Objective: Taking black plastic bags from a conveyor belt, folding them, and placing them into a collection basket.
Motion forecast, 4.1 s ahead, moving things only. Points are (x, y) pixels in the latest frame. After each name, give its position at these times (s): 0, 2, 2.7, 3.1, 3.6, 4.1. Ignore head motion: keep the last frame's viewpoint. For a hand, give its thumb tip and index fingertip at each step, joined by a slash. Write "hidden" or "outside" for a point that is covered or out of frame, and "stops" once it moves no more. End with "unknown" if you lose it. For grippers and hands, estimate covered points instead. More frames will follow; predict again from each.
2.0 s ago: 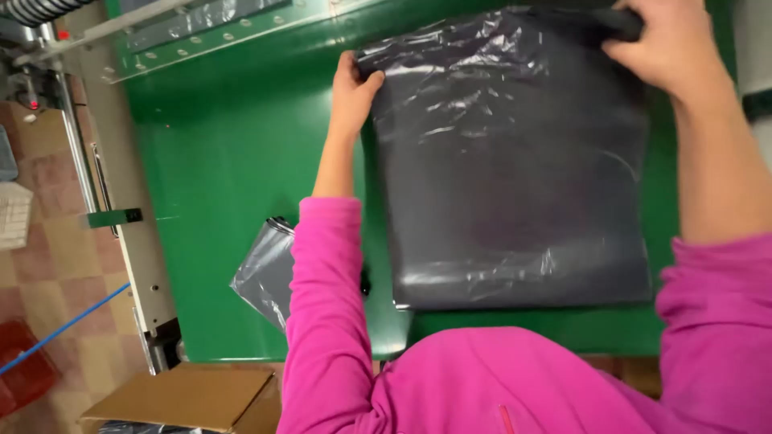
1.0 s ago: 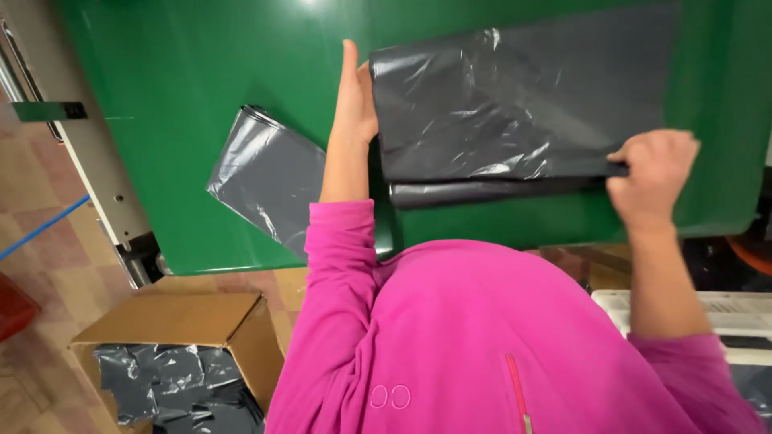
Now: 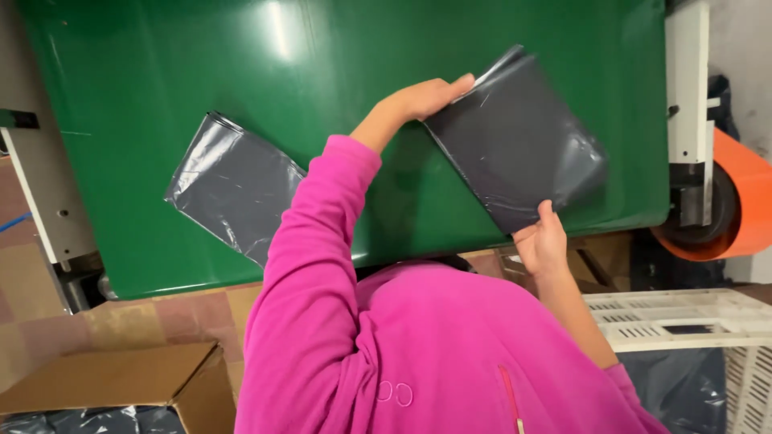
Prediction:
wide black plastic bag: (516, 140) (321, 186) (272, 320) (518, 411) (571, 389) outside
left hand: (472, 80)/(457, 124) (107, 145)/(105, 139) (259, 281)/(252, 270) (473, 387)/(478, 336) (524, 338)/(544, 324) (559, 320)/(559, 308)
right hand: (548, 199)/(533, 192) (360, 217)/(378, 190) (328, 273)/(337, 223) (524, 378)/(536, 370) (558, 375)/(579, 373) (409, 402)/(407, 382)

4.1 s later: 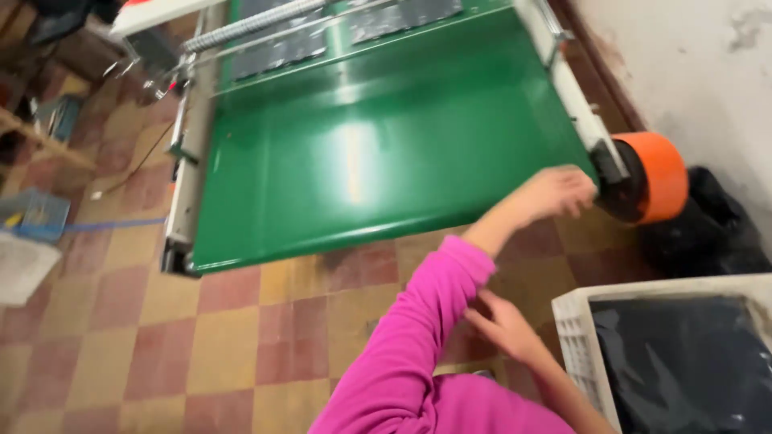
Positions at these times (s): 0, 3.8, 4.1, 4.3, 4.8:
right hand: (470, 312)/(468, 300) (423, 237)/(430, 230) unknown

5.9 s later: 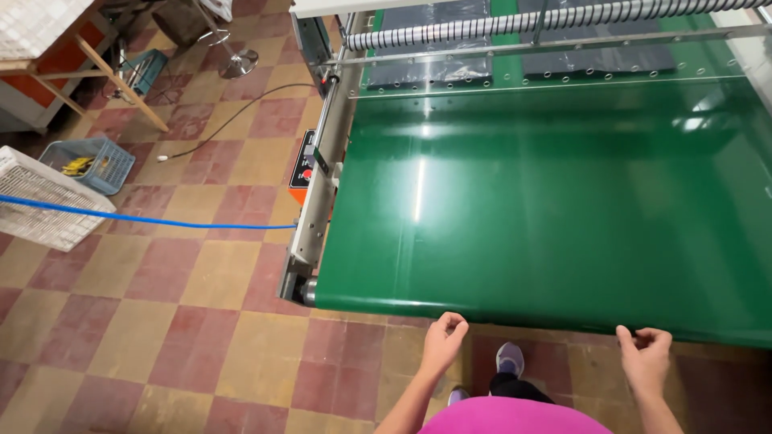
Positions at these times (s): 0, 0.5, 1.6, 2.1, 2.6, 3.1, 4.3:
narrow black plastic bag: (428, 51) (428, 51) (428, 51) (428, 51) (435, 213) (444, 169) (456, 162)
wide black plastic bag: (597, 42) (597, 42) (597, 42) (597, 42) (650, 244) (631, 179) (577, 110)
left hand: (464, 323)/(463, 321) (462, 327)/(460, 325) (459, 330)/(456, 325) (446, 323)/(445, 323) (407, 322)/(416, 325) (428, 176)/(426, 173) (465, 178)/(457, 159)
right hand: (620, 327)/(642, 334) (619, 329)/(639, 337) (631, 333)/(633, 338) (635, 333)/(633, 336) (660, 344)/(661, 333) (750, 196)/(717, 200) (525, 130)/(526, 119)

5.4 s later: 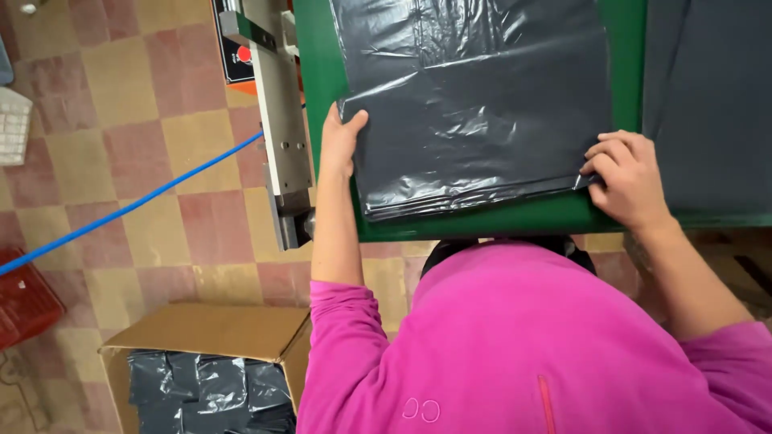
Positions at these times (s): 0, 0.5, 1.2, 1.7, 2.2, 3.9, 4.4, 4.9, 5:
narrow black plastic bag: (476, 102) (455, 57) (471, 81) (458, 94) (471, 131) (500, 94) stops
wide black plastic bag: (714, 102) (714, 102) (714, 102) (714, 102) (714, 102) outside outside outside outside
left hand: (365, 111)/(360, 93) (305, 87)/(350, 87) (303, 60)/(370, 57) (418, 61)/(381, 27) (405, 219)/(380, 179) outside outside outside outside

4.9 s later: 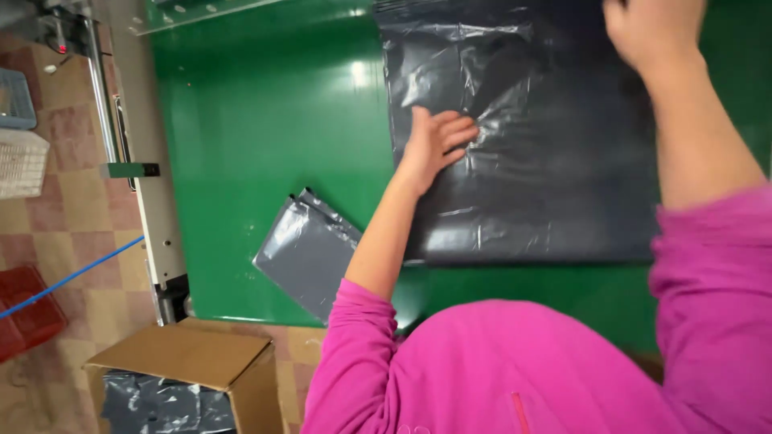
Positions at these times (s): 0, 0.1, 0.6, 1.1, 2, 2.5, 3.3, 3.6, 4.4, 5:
narrow black plastic bag: (308, 253) (308, 253) (308, 253) (308, 253) (308, 253) (342, 352) (359, 404) outside hidden hidden
wide black plastic bag: (531, 139) (531, 165) (512, 186) (564, 232) (613, 287) (365, 275) (361, 386) outside outside hidden
narrow black plastic bag: outside outside outside outside outside outside outside outside outside (262, 262)
wide black plastic bag: hidden hidden hidden hidden hidden hidden (393, 372) (393, 372) (393, 372) (482, 337)
left hand: (437, 115)/(459, 113) (385, 118)/(441, 122) (418, 220)/(399, 197) (541, 211)/(531, 229) (511, 319)/(506, 307) (286, 281)/(269, 268) (329, 402)/(317, 393) outside (370, 357)/(369, 350) (271, 348)/(283, 336)

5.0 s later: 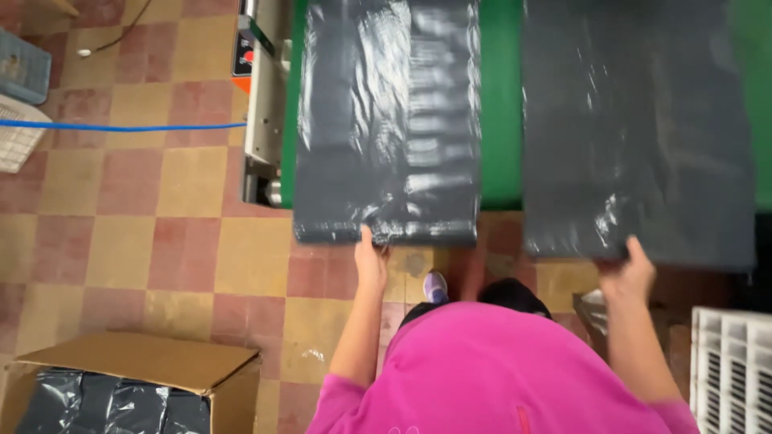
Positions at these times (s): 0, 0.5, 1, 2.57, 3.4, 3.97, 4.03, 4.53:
narrow black plastic bag: (388, 121) (408, 37) outside outside (414, 20) outside outside (475, 40)
wide black plastic bag: (633, 127) (637, 60) (636, 99) stops
left hand: (367, 229)/(375, 225) (369, 80)/(367, 74) (349, 54)/(325, 44) outside/(401, 14) (412, 66)/(393, 33) (401, 169)/(393, 169) (422, 151)/(413, 162) (394, 88)/(382, 100)
right hand: (637, 237)/(630, 225) (735, 24)/(724, 18) (509, 90)/(494, 101) unknown

